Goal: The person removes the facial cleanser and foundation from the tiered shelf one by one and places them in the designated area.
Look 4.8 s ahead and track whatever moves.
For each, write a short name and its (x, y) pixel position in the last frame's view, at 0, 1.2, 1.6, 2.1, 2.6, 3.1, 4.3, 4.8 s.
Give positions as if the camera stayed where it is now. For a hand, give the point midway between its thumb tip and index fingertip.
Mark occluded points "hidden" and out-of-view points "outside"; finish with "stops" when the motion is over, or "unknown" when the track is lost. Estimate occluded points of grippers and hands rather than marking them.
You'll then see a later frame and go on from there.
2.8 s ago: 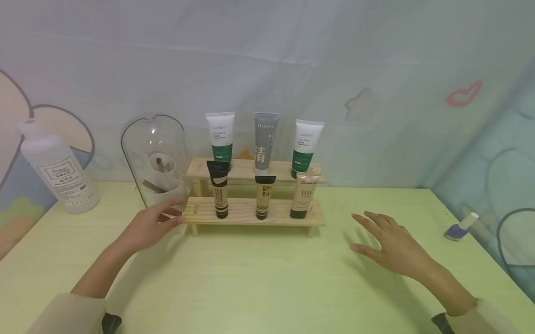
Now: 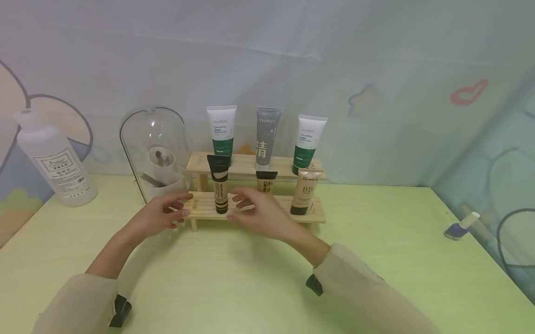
black and beige foundation tube: (221, 185) (220, 185) (222, 189) (227, 197) (257, 206) (304, 211) (352, 201) (347, 204)
right hand: (230, 202) (220, 190) (222, 195) (228, 204) (256, 211) (298, 214) (347, 203) (341, 203)

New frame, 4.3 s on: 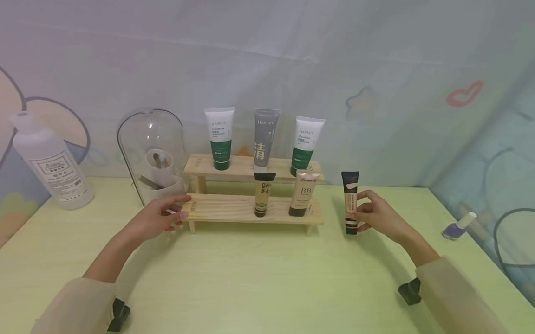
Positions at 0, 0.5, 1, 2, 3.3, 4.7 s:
right hand: (345, 204) (339, 204) (338, 204) (335, 200) (345, 208) (287, 221)

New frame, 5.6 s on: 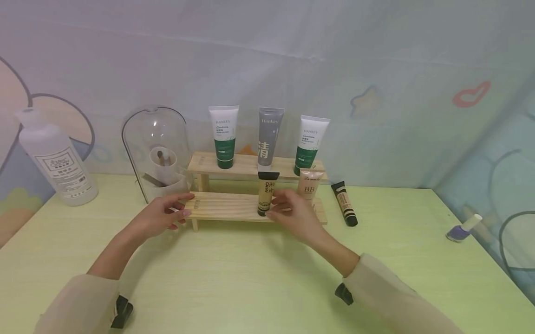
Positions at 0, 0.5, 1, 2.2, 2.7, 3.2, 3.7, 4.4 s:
small gold foundation tube: (266, 193) (266, 193) (266, 194) (271, 206) (288, 216) (327, 218) (365, 211) (370, 205)
right hand: (267, 202) (264, 199) (264, 199) (269, 210) (286, 218) (322, 221) (358, 214) (363, 206)

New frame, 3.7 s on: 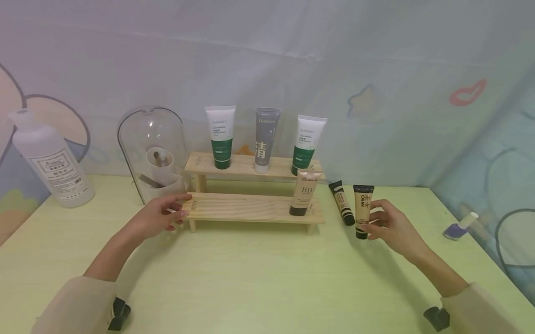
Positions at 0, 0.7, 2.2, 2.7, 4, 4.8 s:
right hand: (355, 213) (361, 205) (349, 205) (351, 204) (337, 205) (307, 204)

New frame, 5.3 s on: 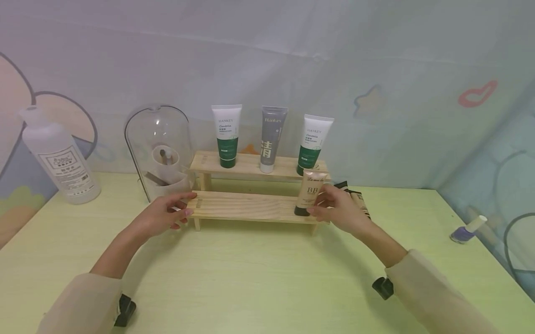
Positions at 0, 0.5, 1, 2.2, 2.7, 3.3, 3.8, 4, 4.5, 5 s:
beige BB cream tube: (309, 194) (310, 194) (311, 194) (363, 198) (385, 204) (385, 212) (383, 215) (381, 217) (377, 213) (375, 211)
right hand: (305, 201) (303, 199) (305, 198) (355, 205) (377, 209) (379, 215) (377, 215) (377, 215) (374, 219) (371, 213)

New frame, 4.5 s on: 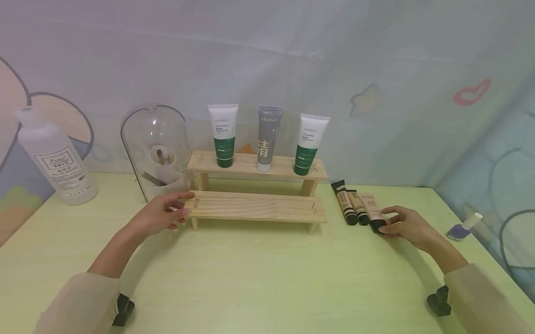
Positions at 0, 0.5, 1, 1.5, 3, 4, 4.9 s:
right hand: (371, 217) (368, 212) (369, 211) (375, 205) (318, 195) (273, 191) (244, 173)

